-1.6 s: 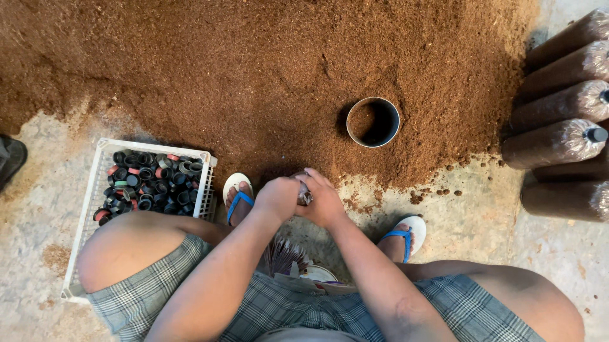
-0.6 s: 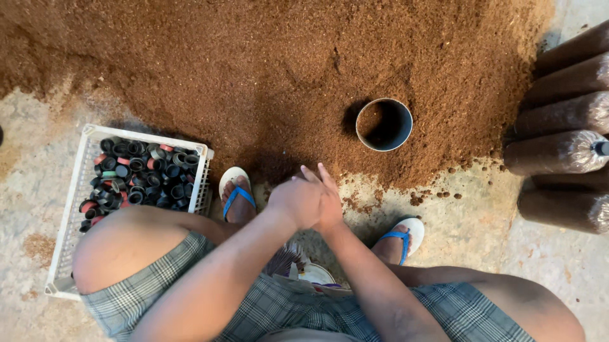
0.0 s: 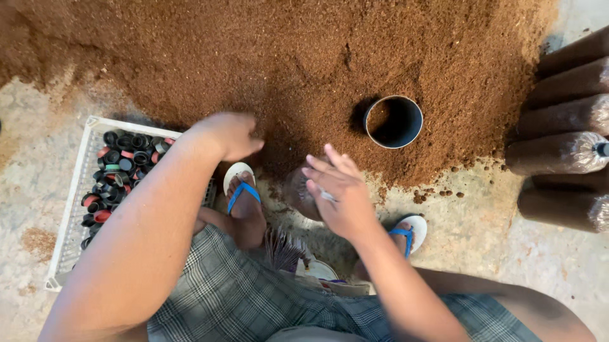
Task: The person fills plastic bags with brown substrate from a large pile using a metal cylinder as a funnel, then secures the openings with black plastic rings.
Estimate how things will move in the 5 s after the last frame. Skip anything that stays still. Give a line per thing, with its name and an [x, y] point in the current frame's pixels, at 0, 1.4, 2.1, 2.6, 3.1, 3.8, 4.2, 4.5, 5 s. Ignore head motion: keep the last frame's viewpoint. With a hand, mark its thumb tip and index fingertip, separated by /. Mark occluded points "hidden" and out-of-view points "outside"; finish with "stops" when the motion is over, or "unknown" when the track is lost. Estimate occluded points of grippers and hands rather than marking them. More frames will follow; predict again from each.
clear plastic bag of brown substrate: [304, 194] [308, 181] [316, 192] [325, 188] [322, 195] [319, 191] [317, 192] stops
left hand: [261, 142]/[250, 130] [278, 140]/[272, 124] [289, 207]/[302, 164] [315, 213]/[323, 153] [316, 190]/[322, 180] [298, 204]/[311, 192] [313, 188]/[306, 189] [314, 193]/[305, 190] [317, 199]/[312, 189]
right hand: [308, 180]/[300, 171] [319, 168]/[314, 159] [312, 229]/[331, 165] [299, 211]/[335, 181] [322, 222]/[337, 164] [321, 217]/[323, 164] [303, 213]/[314, 162] [303, 204]/[309, 166] [306, 207]/[308, 160]

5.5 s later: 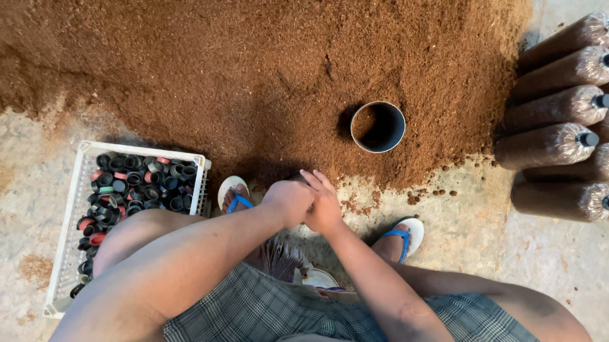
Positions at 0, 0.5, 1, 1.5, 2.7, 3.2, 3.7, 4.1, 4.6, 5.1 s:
clear plastic bag of brown substrate: [301, 186] [297, 205] [291, 204] [295, 199] [315, 210] [309, 207] [302, 190] [288, 188] [289, 205] [287, 200]
left hand: [303, 207]/[301, 204] [308, 183]/[308, 184] [276, 155]/[270, 146] [281, 195]/[280, 176] [304, 206]/[314, 197] [304, 211]/[302, 207] [312, 201]/[308, 197] [302, 199]/[299, 202] [307, 181]/[299, 176] [260, 156]/[260, 157]
right hand: [297, 203]/[296, 185] [297, 206]/[295, 198] [296, 190]/[289, 187] [302, 200]/[296, 189] [318, 229]/[332, 175] [306, 231]/[306, 174] [294, 209]/[292, 183] [290, 207]/[287, 186] [285, 200]/[286, 191] [293, 186]/[289, 187]

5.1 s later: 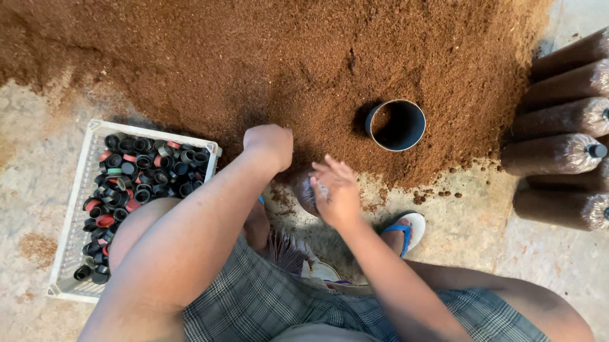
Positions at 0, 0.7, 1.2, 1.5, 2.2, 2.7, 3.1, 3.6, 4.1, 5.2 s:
clear plastic bag of brown substrate: [308, 193] [305, 198] [309, 203] [309, 203] [309, 203] [309, 203] [309, 203] [309, 203] [309, 203] [336, 199]
dark gray plastic neck ring: hidden hidden hidden hidden hidden [182, 164] [193, 149] [259, 111] [353, 124] [360, 186]
black plastic cap: hidden hidden hidden hidden hidden hidden hidden [217, 118] [337, 157] hidden
left hand: [280, 147]/[278, 149] [292, 154]/[292, 154] [255, 141]/[257, 133] [180, 131]/[186, 143] [184, 184]/[183, 182] [185, 181]/[181, 177] [169, 179]/[167, 179] [217, 124]/[217, 104] [351, 169]/[335, 135] [324, 216]/[329, 203]
right hand: [312, 180]/[307, 180] [309, 195]/[310, 186] [307, 149]/[315, 166] [266, 123]/[263, 121] [190, 171]/[192, 164] [188, 172]/[184, 167] [191, 154]/[192, 139] [263, 116]/[261, 89] [357, 131]/[360, 101] [357, 171]/[349, 167]

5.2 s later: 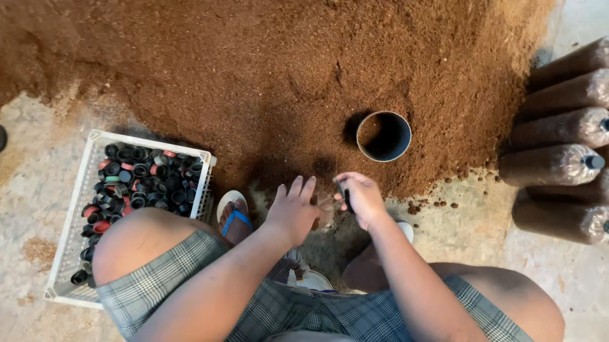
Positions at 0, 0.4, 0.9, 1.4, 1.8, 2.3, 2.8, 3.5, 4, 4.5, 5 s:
clear plastic bag of brown substrate: [322, 211] [319, 212] [311, 198] [309, 196] [310, 204] [321, 208] [319, 206] [324, 205] stops
dark gray plastic neck ring: [346, 198] hidden hidden hidden hidden [330, 214] [326, 216] [328, 210] hidden hidden hidden
left hand: [306, 228]/[312, 215] [308, 225]/[318, 207] [309, 214]/[311, 214] [315, 208]/[322, 210] [300, 236]/[296, 181] [317, 219]/[318, 186] [321, 222]/[313, 180] [323, 217]/[324, 186] [318, 218]/[323, 186] [320, 213]/[325, 186] [325, 199]/[325, 194]
right hand: [343, 183]/[335, 179] [336, 197]/[326, 197] [312, 228]/[320, 197] [315, 216]/[320, 208] [314, 210]/[320, 205] [321, 227]/[321, 199] [322, 215]/[319, 214] [323, 220]/[324, 210] [319, 219]/[324, 217] [321, 215]/[317, 209] [327, 190]/[329, 197]

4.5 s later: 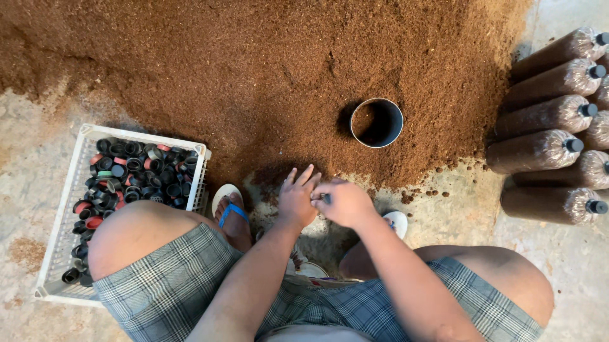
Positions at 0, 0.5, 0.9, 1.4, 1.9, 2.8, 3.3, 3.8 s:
clear plastic bag of brown substrate: [319, 192] [319, 191] [315, 189] [316, 192] [313, 196] [309, 197] [306, 195] [308, 192]
dark gray plastic neck ring: hidden hidden [321, 187] [315, 192] [311, 197] [309, 197] stops
left hand: [315, 202]/[319, 174] [320, 188]/[319, 183] [318, 194]/[319, 178] [315, 196]/[318, 176] [320, 210]/[312, 170] [312, 212]/[310, 174] [314, 205]/[312, 177] [312, 203]/[311, 190]
right hand: [316, 200]/[312, 194] [321, 176]/[323, 184] [308, 181]/[314, 186] [312, 199]/[314, 182] [310, 204]/[311, 189] [306, 204]/[310, 191] [307, 197]/[323, 199] [314, 196]/[321, 197]

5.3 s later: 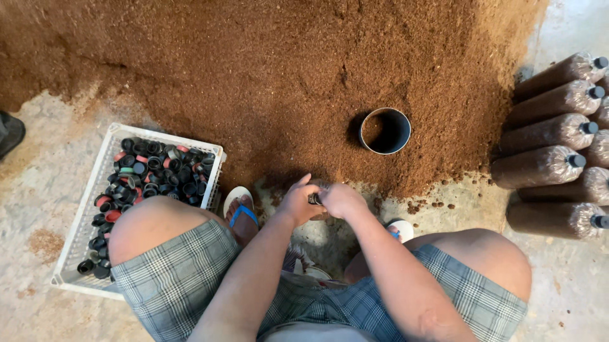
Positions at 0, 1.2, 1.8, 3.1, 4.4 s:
right hand: [320, 191]/[330, 201] [323, 201]/[322, 193] [320, 202]/[327, 198] [324, 198]/[325, 200] [330, 192]/[322, 190]

